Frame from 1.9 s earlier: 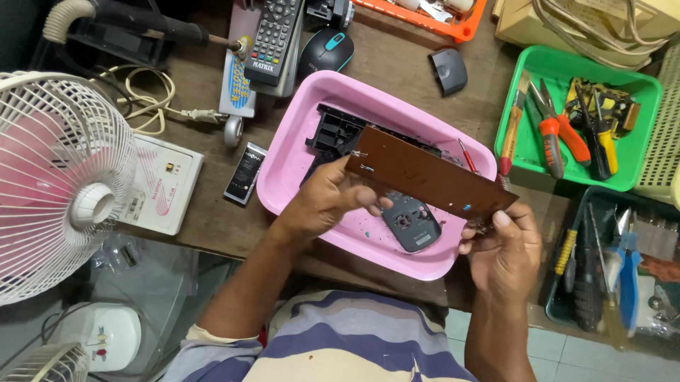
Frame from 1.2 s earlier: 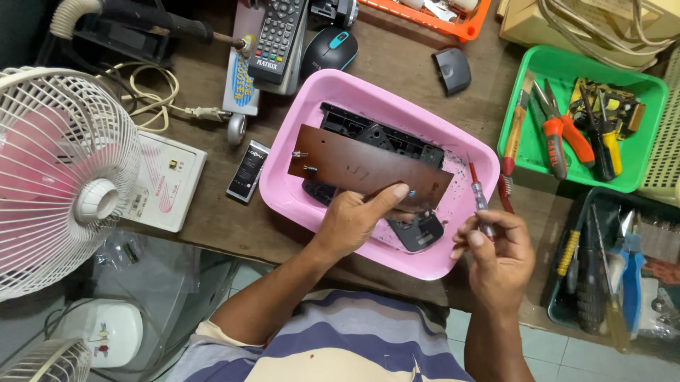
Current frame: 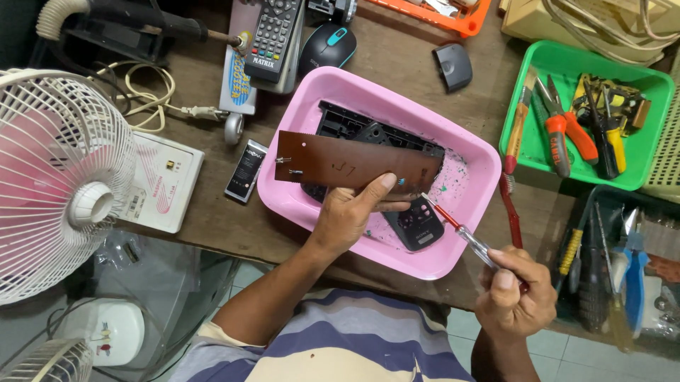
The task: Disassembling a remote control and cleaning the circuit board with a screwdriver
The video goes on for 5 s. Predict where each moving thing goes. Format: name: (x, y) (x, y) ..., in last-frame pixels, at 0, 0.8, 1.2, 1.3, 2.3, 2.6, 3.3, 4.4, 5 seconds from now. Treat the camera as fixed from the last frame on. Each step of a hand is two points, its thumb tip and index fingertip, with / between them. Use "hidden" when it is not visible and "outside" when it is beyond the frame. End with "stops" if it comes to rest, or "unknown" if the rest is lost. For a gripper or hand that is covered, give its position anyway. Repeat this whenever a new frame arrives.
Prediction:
brown and green circuit board: (357, 166) (355, 160) (353, 161) (354, 161) (354, 161) (377, 176) (391, 196) (404, 214) (403, 214)
red screwdriver with clear handle: (471, 240) (466, 236) (463, 236) (464, 235) (475, 229) (488, 223) (465, 205) (459, 200) (459, 200)
left hand: (391, 179)/(405, 176) (385, 180)/(397, 183) (386, 180)/(399, 179) (385, 182)/(397, 182) (389, 182)/(372, 205) (394, 194)/(416, 179) (392, 186)/(420, 205) (405, 208)/(425, 233) (404, 205)/(423, 238)
right hand: (504, 269)/(494, 254) (498, 264)/(493, 250) (495, 265)/(490, 251) (496, 262)/(491, 249) (513, 256)/(505, 244) (522, 254)/(528, 245) (487, 231)/(491, 215) (485, 217)/(481, 207) (483, 221)/(481, 206)

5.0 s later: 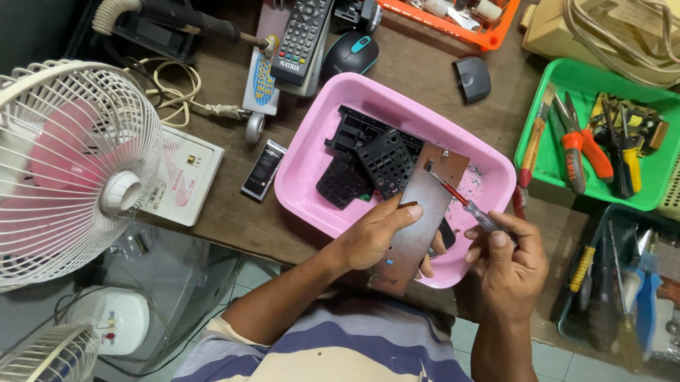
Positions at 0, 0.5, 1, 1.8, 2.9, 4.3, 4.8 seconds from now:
brown and green circuit board: (420, 220) (412, 211) (410, 198) (409, 194) (424, 190) (427, 215) (426, 216)
red screwdriver with clear handle: (474, 210) (472, 222) (509, 214) (465, 219) (462, 224) (502, 216) (511, 225)
left hand: (422, 211)/(438, 245) (392, 179)/(437, 234) (391, 177)/(439, 183) (384, 174)/(442, 186) (420, 191)/(423, 168) (417, 204)/(433, 194) (417, 204)/(431, 194)
right hand: (498, 232)/(495, 217) (496, 242)/(493, 224) (533, 236)/(531, 222) (476, 246)/(471, 226) (458, 246)/(459, 236) (547, 273)/(513, 219) (588, 277)/(526, 228)

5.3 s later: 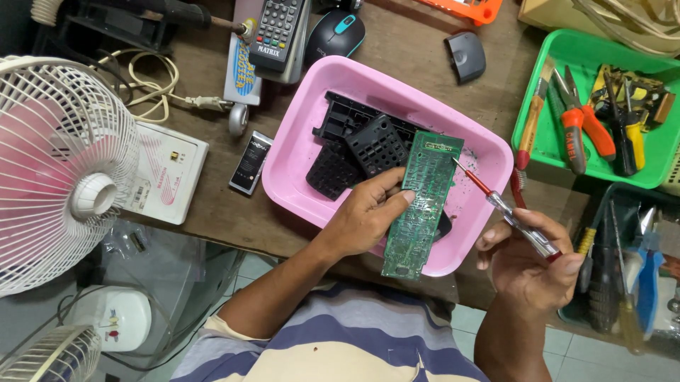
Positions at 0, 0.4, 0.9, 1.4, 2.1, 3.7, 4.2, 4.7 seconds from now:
brown and green circuit board: (423, 206) (424, 207) (423, 208) (423, 209) (426, 205) (399, 194) (424, 211) (453, 140)
red screwdriver with clear handle: (505, 208) (504, 206) (503, 205) (502, 204) (502, 193) hidden (530, 143) (558, 142)
left hand: (412, 196)/(428, 186) (413, 198)/(429, 189) (414, 198)/(430, 189) (414, 199)/(431, 188) (419, 185)/(433, 180) (395, 161)/(409, 156) (421, 175)/(443, 174) (438, 84)/(494, 142)
right hand: (577, 261)/(521, 215) (576, 260)/(523, 212) (573, 258)/(521, 211) (573, 259)/(519, 212) (525, 258)/(511, 200) (578, 349)/(593, 321) (530, 169)/(549, 135) (547, 162)/(571, 142)

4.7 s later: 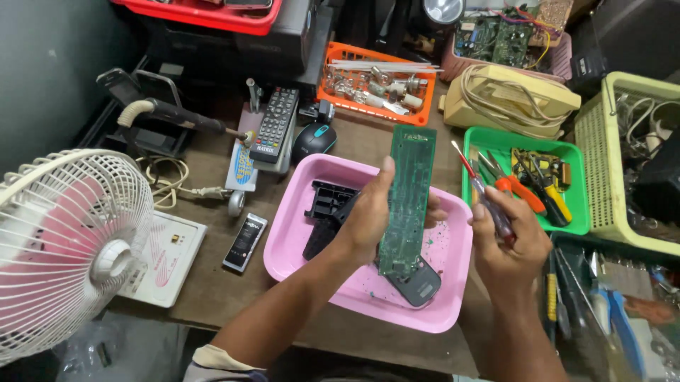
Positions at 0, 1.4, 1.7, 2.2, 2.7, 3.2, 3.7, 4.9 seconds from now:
brown and green circuit board: (407, 199) (393, 212) stops
red screwdriver with clear handle: (481, 192) (435, 217) (431, 216) (430, 216) (430, 216) (429, 217) (426, 215) (425, 212)
left hand: (388, 160)/(438, 198) (373, 174)/(422, 187) (375, 173)/(422, 187) (380, 180)/(429, 202) (381, 184)/(427, 203) (379, 185)/(427, 207) (378, 183)/(425, 209) (375, 180)/(423, 192)
right hand: (479, 208)/(490, 191) (431, 241)/(442, 221) (428, 244)/(440, 223) (431, 243)/(439, 222) (428, 241)/(436, 221) (428, 244)/(435, 223) (425, 242)/(432, 223) (423, 238)/(431, 219)

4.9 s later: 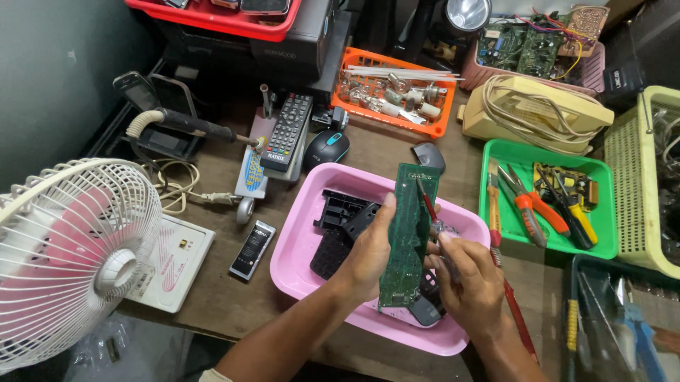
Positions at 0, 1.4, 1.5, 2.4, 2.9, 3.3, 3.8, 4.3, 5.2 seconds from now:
left hand: (388, 195)/(439, 210) (381, 195)/(433, 231) (384, 197)/(434, 214) (386, 198)/(434, 215) (386, 199)/(436, 212) (387, 198)/(436, 214) (386, 199)/(436, 214) (393, 201)/(436, 215) (386, 200)/(435, 225)

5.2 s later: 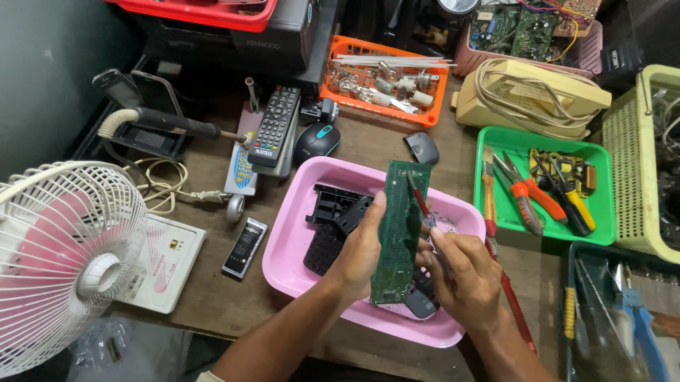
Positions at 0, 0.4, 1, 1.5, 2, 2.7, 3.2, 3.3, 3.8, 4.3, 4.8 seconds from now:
red screwdriver with clear handle: (431, 223) (430, 222) (438, 223) (437, 223) (445, 228) (442, 226) (440, 226) stops
left hand: (378, 194)/(429, 218) (377, 192)/(426, 207) (372, 191)/(423, 212) (372, 191)/(423, 215) (373, 191)/(425, 204) (376, 193)/(425, 215) (376, 193)/(425, 215) (376, 193)/(424, 215) (378, 194)/(427, 220) (380, 195)/(429, 225) (381, 195)/(430, 219)
right hand: (431, 253)/(438, 233) (431, 253)/(439, 232) (434, 252)/(446, 231) (432, 252)/(444, 231) (439, 257)/(452, 239) (439, 257)/(450, 239) (436, 256)/(448, 237) (436, 257)/(448, 238) (435, 257)/(446, 238) stops

